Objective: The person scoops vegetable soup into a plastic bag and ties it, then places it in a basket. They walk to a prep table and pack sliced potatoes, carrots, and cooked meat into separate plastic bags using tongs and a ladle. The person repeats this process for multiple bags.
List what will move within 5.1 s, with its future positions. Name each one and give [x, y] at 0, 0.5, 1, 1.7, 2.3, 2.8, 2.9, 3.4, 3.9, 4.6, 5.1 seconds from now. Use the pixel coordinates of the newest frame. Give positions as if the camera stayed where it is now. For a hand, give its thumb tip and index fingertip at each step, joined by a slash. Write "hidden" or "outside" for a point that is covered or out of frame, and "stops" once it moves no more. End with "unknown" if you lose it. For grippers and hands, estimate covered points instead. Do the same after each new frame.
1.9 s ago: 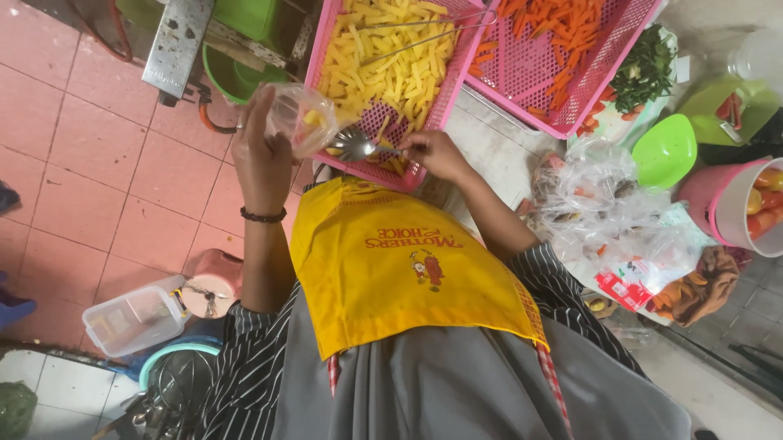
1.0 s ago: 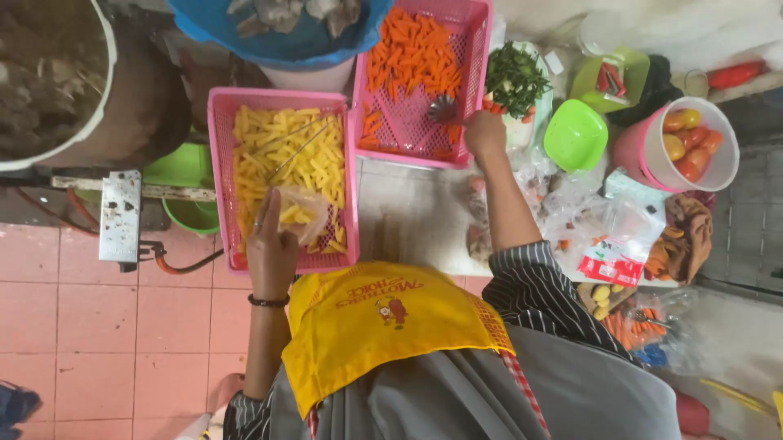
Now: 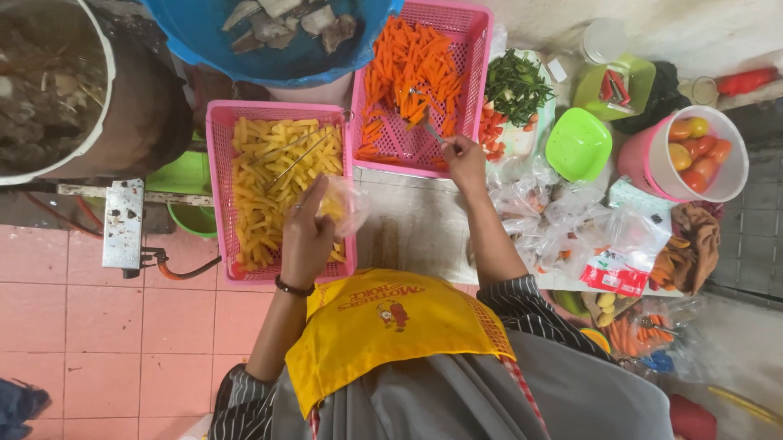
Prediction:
clear plastic bag: [343, 205] [387, 177] [369, 188] [365, 176] [376, 194] [383, 201] stops
shell-shaped metal ladle: [421, 115] [403, 161] [399, 123] [390, 151] [492, 109] [518, 111] [514, 111] [521, 138] [493, 165] [498, 141] [507, 154]
left hand: [322, 222]/[322, 181] [373, 190]/[364, 147] [360, 203]/[349, 167] [359, 187]/[348, 159] [364, 208]/[364, 171] [373, 209]/[372, 180] [374, 208]/[373, 180] [371, 211]/[371, 180] [369, 214]/[371, 183] [364, 220]/[374, 190] [376, 222]/[380, 191]
right hand: [445, 148]/[442, 144] [457, 190]/[449, 184] [434, 145]/[427, 144] [440, 176]/[433, 171] [517, 160]/[506, 149] [536, 153]/[532, 141] [524, 149]/[522, 135] [540, 172]/[533, 165] [532, 185]/[523, 187] [512, 168]/[510, 165] [526, 189]/[524, 186]

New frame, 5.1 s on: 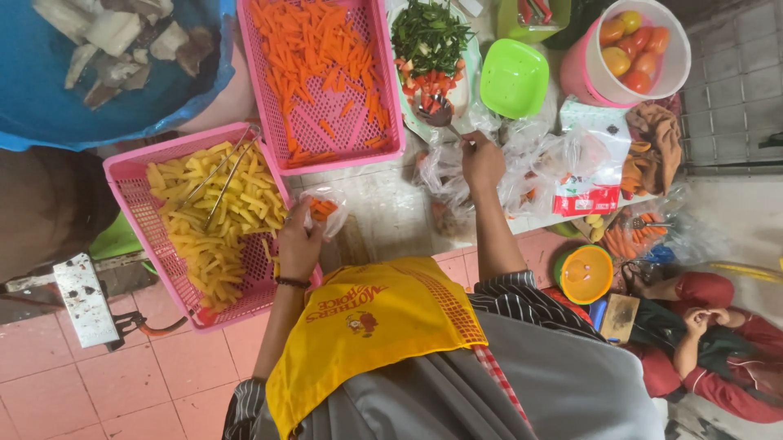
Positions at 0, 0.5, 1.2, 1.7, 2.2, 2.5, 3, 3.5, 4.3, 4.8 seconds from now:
clear plastic bag: [323, 210] [323, 212] [310, 221] [230, 300] [24, 415] [10, 385] [143, 312] outside outside outside
shell-shaped metal ladle: [438, 114] [442, 113] [399, 111] [408, 136] hidden hidden hidden hidden hidden hidden
metal tongs: [220, 178] [220, 178] [220, 178] [220, 178] [223, 182] [212, 176] [206, 159] outside outside outside
left hand: [321, 229]/[315, 198] [322, 230]/[312, 198] [307, 246]/[291, 211] [223, 324]/[203, 298] [44, 439]/outside [33, 397]/outside [164, 330]/[162, 300] [14, 389]/outside outside outside
right hand: [467, 145]/[465, 142] [472, 146]/[470, 141] [440, 163]/[434, 152] [416, 152]/[417, 136] [227, 191]/[213, 188] [211, 199]/[213, 191] [187, 195]/[174, 172] outside outside outside

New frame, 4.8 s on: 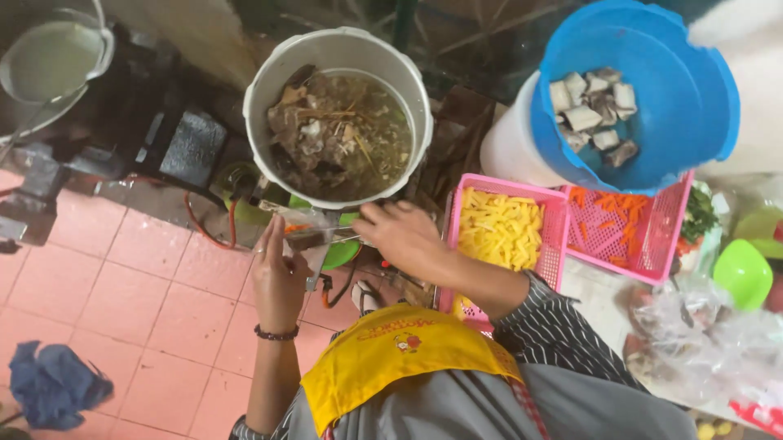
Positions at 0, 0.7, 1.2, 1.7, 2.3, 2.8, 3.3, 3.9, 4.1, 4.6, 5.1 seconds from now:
clear plastic bag: [302, 240] [285, 273] [279, 276] [270, 271] [260, 276] [269, 269] [280, 264] [258, 278] [255, 275] [256, 273] [231, 258]
metal tongs: [333, 231] [415, 126] [381, 126] [370, 149] [380, 138] [467, 120] [469, 128] [364, 169] [369, 156] [371, 165] [358, 134]
chunk of cooked meat: [303, 238] [285, 277] [279, 278] [270, 273] [260, 278] [268, 273] [280, 265] [258, 280] [255, 275] [256, 273] [230, 258]
left hand: [290, 259]/[277, 217] [277, 298]/[265, 260] [274, 304]/[257, 267] [266, 301]/[248, 265] [259, 302]/[241, 268] [263, 298]/[245, 259] [270, 291]/[261, 255] [253, 309]/[232, 269] [252, 307]/[232, 271] [253, 303]/[234, 265] [228, 295]/[205, 255]
right hand: [362, 235]/[360, 228] [452, 131]/[448, 125] [406, 123]/[408, 124] [396, 143]/[392, 139] [408, 137]/[406, 133] [496, 149]/[495, 129] [497, 149]/[498, 130] [372, 161]/[365, 160] [390, 148]/[386, 147] [398, 149]/[395, 156] [382, 133]/[376, 125]

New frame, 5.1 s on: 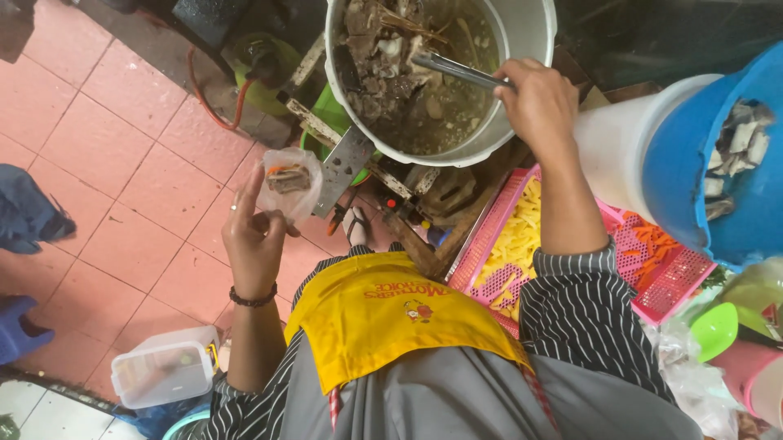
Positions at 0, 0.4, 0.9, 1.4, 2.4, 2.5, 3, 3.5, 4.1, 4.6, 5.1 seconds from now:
clear plastic bag: [291, 182] [281, 183] [294, 193] [297, 201] [301, 201] [300, 204] [296, 204] [294, 205] [298, 216] [328, 207] [317, 218]
metal tongs: [460, 71] [401, 112] [436, 110] [442, 81] [399, 113] [401, 107] [426, 101] [411, 96] [434, 97] [372, 206] [510, 163]
chunk of cooked meat: [290, 181] [285, 181] [292, 194] [296, 201] [300, 202] [299, 205] [295, 205] [296, 214] [297, 224] [328, 214] [320, 218]
left hand: [277, 222]/[264, 170] [278, 224]/[266, 176] [281, 230]/[275, 184] [286, 241]/[275, 191] [291, 241]/[278, 188] [290, 243]/[276, 190] [287, 242]/[273, 189] [287, 244]/[285, 206] [291, 253]/[276, 201] [312, 238]/[302, 186] [298, 249]/[296, 206]
right hand: [503, 88]/[501, 75] [442, 120]/[438, 107] [475, 115]/[471, 109] [478, 99]/[476, 89] [443, 117]/[436, 106] [445, 112]/[438, 97] [470, 117]/[467, 107] [447, 111]/[446, 96] [467, 120]/[467, 108] [433, 216]/[423, 202] [529, 217]/[543, 197]

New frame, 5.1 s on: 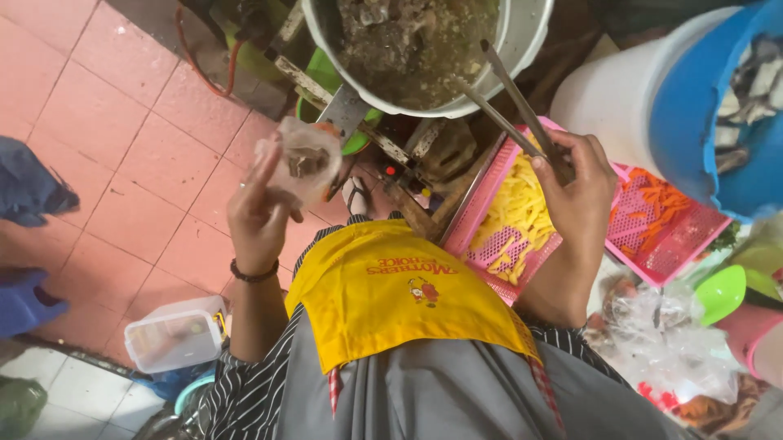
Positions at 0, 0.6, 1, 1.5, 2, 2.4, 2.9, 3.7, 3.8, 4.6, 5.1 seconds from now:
clear plastic bag: [303, 163] [415, 198] [504, 283] [570, 322] [578, 300] stops
clear plastic bag: hidden hidden hidden hidden hidden hidden hidden [707, 385] [672, 374] [621, 370] [594, 359]
metal tongs: [514, 108] [538, 211] [517, 210] stops
left hand: [284, 196]/[278, 146] [468, 240]/[513, 209] [608, 353]/[666, 351] [617, 417]/[638, 404] [605, 391]/[613, 370] [593, 379]/[600, 357] [606, 376]/[616, 356] [658, 413]/[658, 374] [665, 410]/[660, 370] [618, 373]/[614, 369] [602, 358]/[585, 361]
right hand: [532, 158]/[548, 134] [551, 253]/[569, 246] [632, 352]/[648, 344] [673, 383]/[671, 386] [695, 401]/[697, 398] [675, 386]/[668, 385] [661, 378]/[669, 381] [706, 401]/[697, 392] [675, 372]/[670, 369] [637, 371]/[630, 367] [605, 353]/[604, 348]

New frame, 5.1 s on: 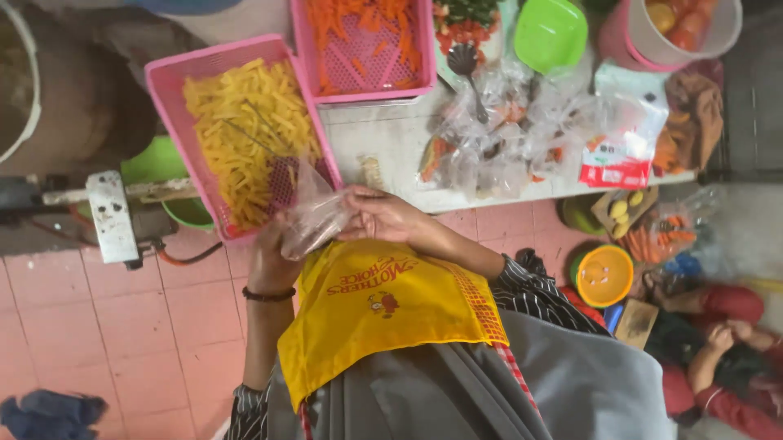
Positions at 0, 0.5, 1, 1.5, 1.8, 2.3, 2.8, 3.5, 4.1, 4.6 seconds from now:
clear plastic bag: [313, 215] [270, 228] [248, 239] [221, 201] [209, 198] [246, 187] [274, 174] [293, 162] [272, 167] [258, 209]
shell-shaped metal ladle: [464, 65] [464, 65] [464, 65] [464, 59] [465, 63] [451, 53] [461, 54] [452, 41] [364, 57] [347, 32]
left hand: [283, 211]/[285, 226] [257, 241]/[240, 226] [207, 252]/[207, 249] [210, 223]/[194, 214] [216, 232]/[175, 199] [235, 212]/[233, 190] [259, 195]/[258, 168] [290, 183]/[283, 151] [264, 183]/[251, 155] [262, 223]/[242, 203]
right hand: [345, 198]/[339, 195] [286, 232]/[278, 208] [412, 96]/[413, 81] [489, 76]/[497, 76] [490, 90]/[498, 88] [471, 77]/[469, 78] [478, 86]/[478, 84] [477, 82]/[474, 79] [393, 65]/[398, 65] [367, 45]/[362, 46]

